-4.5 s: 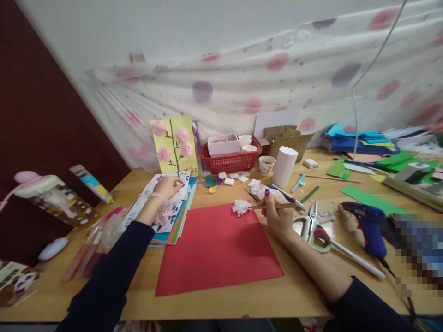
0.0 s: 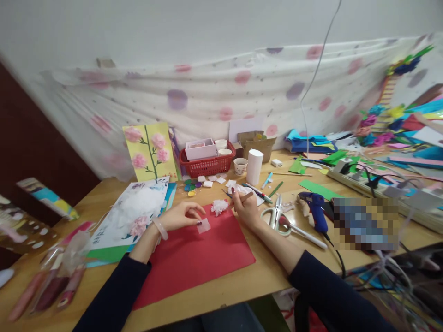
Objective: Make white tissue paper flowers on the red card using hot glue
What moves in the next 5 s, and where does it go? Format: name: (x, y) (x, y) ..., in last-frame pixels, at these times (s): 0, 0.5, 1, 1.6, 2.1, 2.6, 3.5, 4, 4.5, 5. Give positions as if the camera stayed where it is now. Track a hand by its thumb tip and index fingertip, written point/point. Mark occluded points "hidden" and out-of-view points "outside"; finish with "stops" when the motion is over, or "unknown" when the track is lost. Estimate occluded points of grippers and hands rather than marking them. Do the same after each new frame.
wooden stick tool: (244, 198) (243, 198) (243, 199) (238, 202) (236, 203) (245, 200) (245, 199) (242, 202) (239, 201) (244, 201)
white tissue square: (204, 226) (225, 210) (225, 207) hidden hidden hidden hidden hidden hidden hidden
white tissue square: hidden hidden hidden hidden hidden hidden hidden (162, 204) (202, 215) (223, 208)
left hand: (200, 222)/(205, 216) (220, 211)/(227, 206) (220, 208)/(226, 204) (218, 227)/(214, 199) (218, 230)/(213, 200) (218, 235)/(216, 203) (152, 212)/(157, 199) (160, 212)/(163, 203) (199, 214)/(202, 201) (220, 212)/(224, 201)
right hand: (233, 190)/(232, 206) (234, 188)/(232, 203) (233, 191)/(232, 206) (227, 196)/(229, 208) (225, 197)/(227, 208) (238, 189)/(234, 203) (237, 189)/(234, 204) (237, 190)/(233, 205) (229, 193)/(229, 207) (236, 191)/(234, 206)

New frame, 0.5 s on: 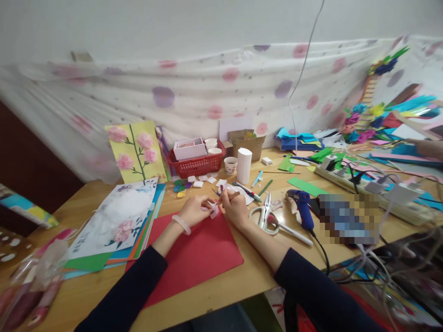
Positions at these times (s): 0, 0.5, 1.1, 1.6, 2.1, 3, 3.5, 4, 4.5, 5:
wooden stick tool: (231, 197) (231, 199) (226, 202) (224, 203) (233, 200) (233, 199) (230, 202) (227, 201) (232, 201) (227, 201)
white tissue square: hidden hidden hidden hidden hidden hidden (149, 207) (189, 217) (212, 208) (209, 209)
left hand: (209, 211)/(216, 206) (209, 209)/(215, 204) (207, 228)/(203, 199) (207, 231)/(203, 200) (207, 236)/(206, 204) (138, 216)/(143, 202) (147, 215)/(150, 206) (186, 216)/(190, 202) (209, 213)/(213, 201) (207, 217)/(205, 199)
right hand: (222, 188)/(220, 203) (221, 191)/(221, 206) (215, 196)/(218, 209) (213, 198)/(216, 208) (226, 189)/(223, 203) (225, 189)/(223, 204) (224, 190)/(222, 206) (216, 193)/(218, 207) (224, 191)/(223, 207) (215, 195)/(217, 209)

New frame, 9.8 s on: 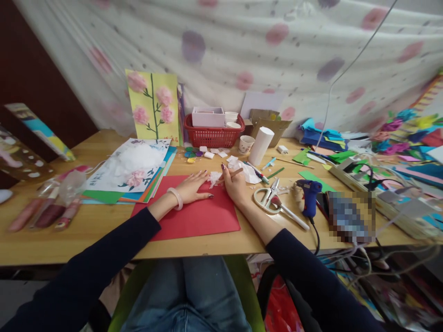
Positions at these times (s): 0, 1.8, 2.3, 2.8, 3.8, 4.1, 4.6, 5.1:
wooden stick tool: (235, 173) (219, 178) (195, 175) stops
blue hot glue gun: (309, 194) (309, 194) (315, 189) (335, 176) (238, 184) stops
left hand: (213, 196)/(210, 174) (213, 181)/(213, 187) (192, 190)/(198, 184) (197, 193)/(197, 182) stops
right hand: (223, 165)/(221, 179) (239, 182)/(243, 186) (302, 189)/(307, 198) (314, 169)/(309, 186) (227, 181)/(235, 194) (226, 181)/(234, 193) (226, 182)/(232, 194) (224, 183)/(230, 195)

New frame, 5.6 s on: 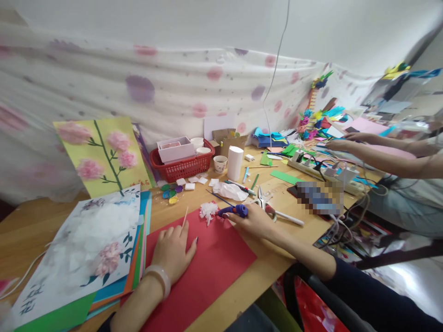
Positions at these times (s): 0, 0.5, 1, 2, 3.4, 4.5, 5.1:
right hand: (226, 214)/(238, 223) (227, 211)/(230, 214) (228, 214)/(236, 222) (226, 216)/(239, 225) (219, 213)/(230, 222) (224, 210)/(238, 221) (231, 210)/(244, 223)

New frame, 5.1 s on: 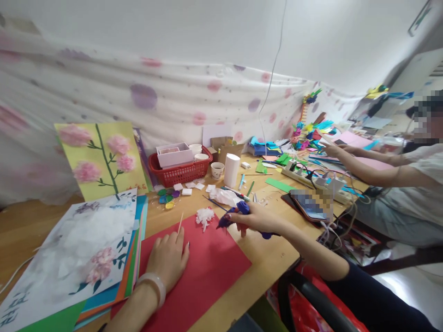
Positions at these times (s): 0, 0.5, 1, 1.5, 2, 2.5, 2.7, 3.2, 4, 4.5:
wooden stick tool: (180, 223) (179, 223) (180, 218) (204, 223) (226, 213) (222, 203) (219, 201) (221, 202) (241, 206) (235, 209)
blue hot glue gun: (239, 211) (289, 187) (287, 196) stops
white tissue square: hidden hidden hidden hidden hidden (169, 227) (179, 237) (187, 241) (206, 216) (208, 213)
left hand: (185, 242)/(183, 229) (179, 242)/(182, 228) (172, 245)/(184, 225) (183, 238)/(187, 236) (135, 224)/(136, 204) (163, 230)/(169, 228) (175, 238)/(181, 240) (182, 247)/(187, 248) (206, 223)/(203, 222) (209, 222)/(213, 223)
right hand: (228, 214)/(240, 228) (278, 183)/(281, 193) unknown

